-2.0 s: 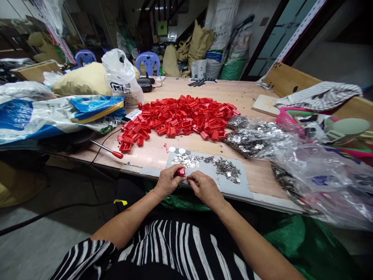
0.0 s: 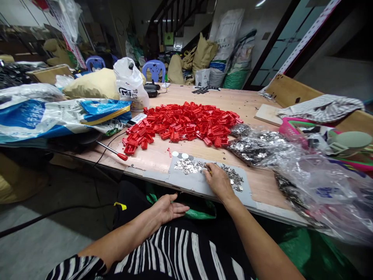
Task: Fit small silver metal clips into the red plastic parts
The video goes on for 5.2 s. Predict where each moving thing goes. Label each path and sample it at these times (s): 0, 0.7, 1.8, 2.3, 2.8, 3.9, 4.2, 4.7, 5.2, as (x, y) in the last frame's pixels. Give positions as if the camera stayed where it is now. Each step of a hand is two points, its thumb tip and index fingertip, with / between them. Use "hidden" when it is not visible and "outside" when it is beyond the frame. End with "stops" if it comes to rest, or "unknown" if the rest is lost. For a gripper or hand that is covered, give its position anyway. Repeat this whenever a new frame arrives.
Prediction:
red plastic part: hidden hidden (164, 157) (177, 174) (181, 179) (188, 185) (187, 185) (190, 189) (191, 194)
small yellow-handled screwdriver: hidden hidden hidden hidden hidden (201, 183) (200, 182) (205, 184) (206, 190)
left hand: (177, 194)/(181, 197) (173, 163)/(172, 163) (164, 158)/(162, 159) (179, 176)/(174, 176) (186, 183)/(179, 172) (190, 186)/(191, 180) (190, 187)/(191, 181) (192, 190)/(195, 184) (197, 200)/(194, 192)
right hand: (206, 170)/(205, 167) (211, 168)/(211, 162) (212, 171)/(211, 170) (216, 174)/(215, 175) (211, 171)/(209, 170) (197, 183)/(193, 183) (197, 182)/(193, 185) (195, 186)/(200, 187) (198, 194)/(201, 191)

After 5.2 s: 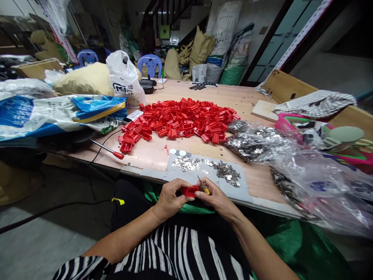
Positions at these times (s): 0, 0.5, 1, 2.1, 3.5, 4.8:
red plastic part: (189, 191) (184, 181) (182, 179) (184, 179) (187, 182) (182, 177)
small yellow-handled screwdriver: (204, 187) (209, 174) hidden (199, 175) (202, 179) (191, 183)
left hand: (195, 197)/(192, 189) (188, 187)/(182, 177) (186, 184)/(180, 175) (189, 182)/(185, 176) (191, 185)/(190, 177) (185, 183)/(188, 172)
right hand: (196, 191)/(199, 188) (199, 175)/(199, 175) (200, 167)/(200, 168) (192, 174)/(195, 174) (195, 178)/(198, 183) (193, 184)/(189, 184)

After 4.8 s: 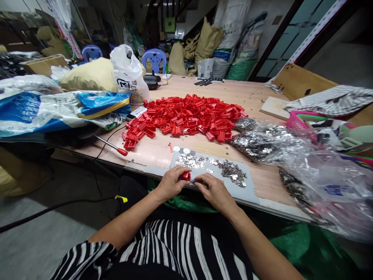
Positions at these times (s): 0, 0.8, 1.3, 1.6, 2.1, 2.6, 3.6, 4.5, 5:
red plastic part: (186, 176) (187, 176) (187, 177) (185, 177) (190, 183) (191, 187) hidden hidden hidden
red plastic part: hidden hidden hidden hidden hidden hidden hidden (157, 140) (178, 159)
small yellow-handled screwdriver: (195, 182) (194, 183) (193, 182) (197, 180) (199, 184) hidden hidden (216, 174) (216, 173)
left hand: (189, 181)/(193, 171) (190, 182)/(194, 172) (187, 181)/(194, 172) (189, 182)/(190, 173) (186, 178)/(186, 180) (188, 183)/(189, 184) (189, 192)/(187, 196) (157, 142)/(156, 139) (181, 163)/(181, 162)
right hand: (197, 183)/(194, 182) (198, 184)/(194, 184) (196, 182)/(193, 184) (199, 182)/(194, 179) (198, 189)/(191, 176) (202, 183)/(193, 182) (212, 171)/(212, 170) (211, 171)/(210, 169) (207, 170)/(207, 170)

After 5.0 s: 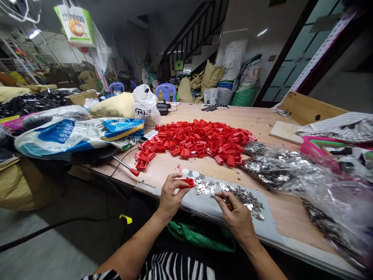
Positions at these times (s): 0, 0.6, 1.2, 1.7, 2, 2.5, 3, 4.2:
red plastic part: (186, 184) (196, 200) (197, 204) (199, 208) (201, 220) (204, 225) (197, 210) (195, 207)
small yellow-handled screwdriver: (227, 201) (211, 202) (211, 202) (219, 208) (217, 214) (221, 220) (221, 195) hidden
left hand: (189, 188)/(189, 186) (196, 202)/(199, 198) (198, 206)/(199, 201) (201, 211)/(204, 207) (197, 221)/(207, 217) (205, 229)/(205, 221) (202, 219)/(195, 205) (199, 214)/(192, 202)
right hand: (217, 196)/(216, 197) (205, 201)/(204, 200) (208, 204)/(202, 206) (207, 206)/(210, 207) (207, 216)/(211, 215) (212, 224)/(208, 217) (214, 192)/(212, 192) (209, 189)/(209, 189)

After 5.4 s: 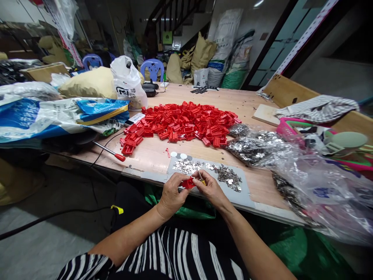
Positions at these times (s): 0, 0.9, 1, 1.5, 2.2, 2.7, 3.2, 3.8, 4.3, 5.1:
red plastic part: (188, 183) (188, 184) (189, 185) (187, 184) (184, 181) (185, 181) (182, 181) (185, 187) (180, 201) hidden
small yellow-handled screwdriver: (202, 180) (205, 183) (206, 182) (203, 184) (194, 187) (191, 187) (197, 185) (195, 188) hidden hidden
left hand: (190, 186)/(192, 179) (191, 188)/(192, 181) (191, 189)/(192, 181) (192, 189)/(192, 181) (187, 186)/(191, 175) (187, 186)/(191, 176) (186, 183)/(182, 175) (184, 181)/(186, 183) (180, 197)/(181, 197) (171, 167)/(171, 169)
right hand: (193, 178)/(193, 177) (195, 182)/(200, 187) (196, 181)/(201, 185) (195, 183)/(197, 187) (195, 188)/(192, 188) (193, 187)/(191, 188) (199, 188)/(192, 182) (195, 191)/(188, 183) (204, 181)/(200, 178) (200, 170)/(201, 172)

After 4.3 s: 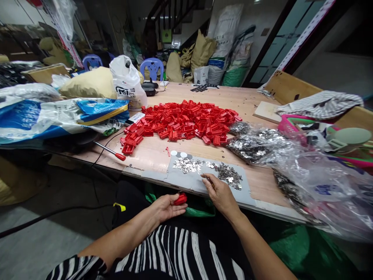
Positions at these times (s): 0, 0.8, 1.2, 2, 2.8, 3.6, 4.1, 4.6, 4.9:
red plastic part: hidden hidden hidden hidden (168, 153) (178, 190) (176, 187) (167, 162) (166, 158)
small yellow-handled screwdriver: hidden hidden hidden hidden (216, 169) (212, 170) (210, 170) (208, 178) (209, 179)
left hand: (180, 195)/(181, 196) (171, 165)/(171, 168) (171, 151)/(174, 147) (176, 142)/(174, 137) (170, 155)/(169, 155) (181, 193)/(176, 182) (176, 191)/(176, 182) (165, 159)/(168, 163) (163, 154)/(169, 158)
right hand: (204, 179)/(200, 176) (200, 169)/(201, 171) (201, 169)/(202, 171) (202, 168)/(203, 171) (211, 165)/(208, 165) (206, 162)/(204, 163) (206, 168)/(205, 167) (202, 174)/(202, 173) (203, 176)/(204, 175)

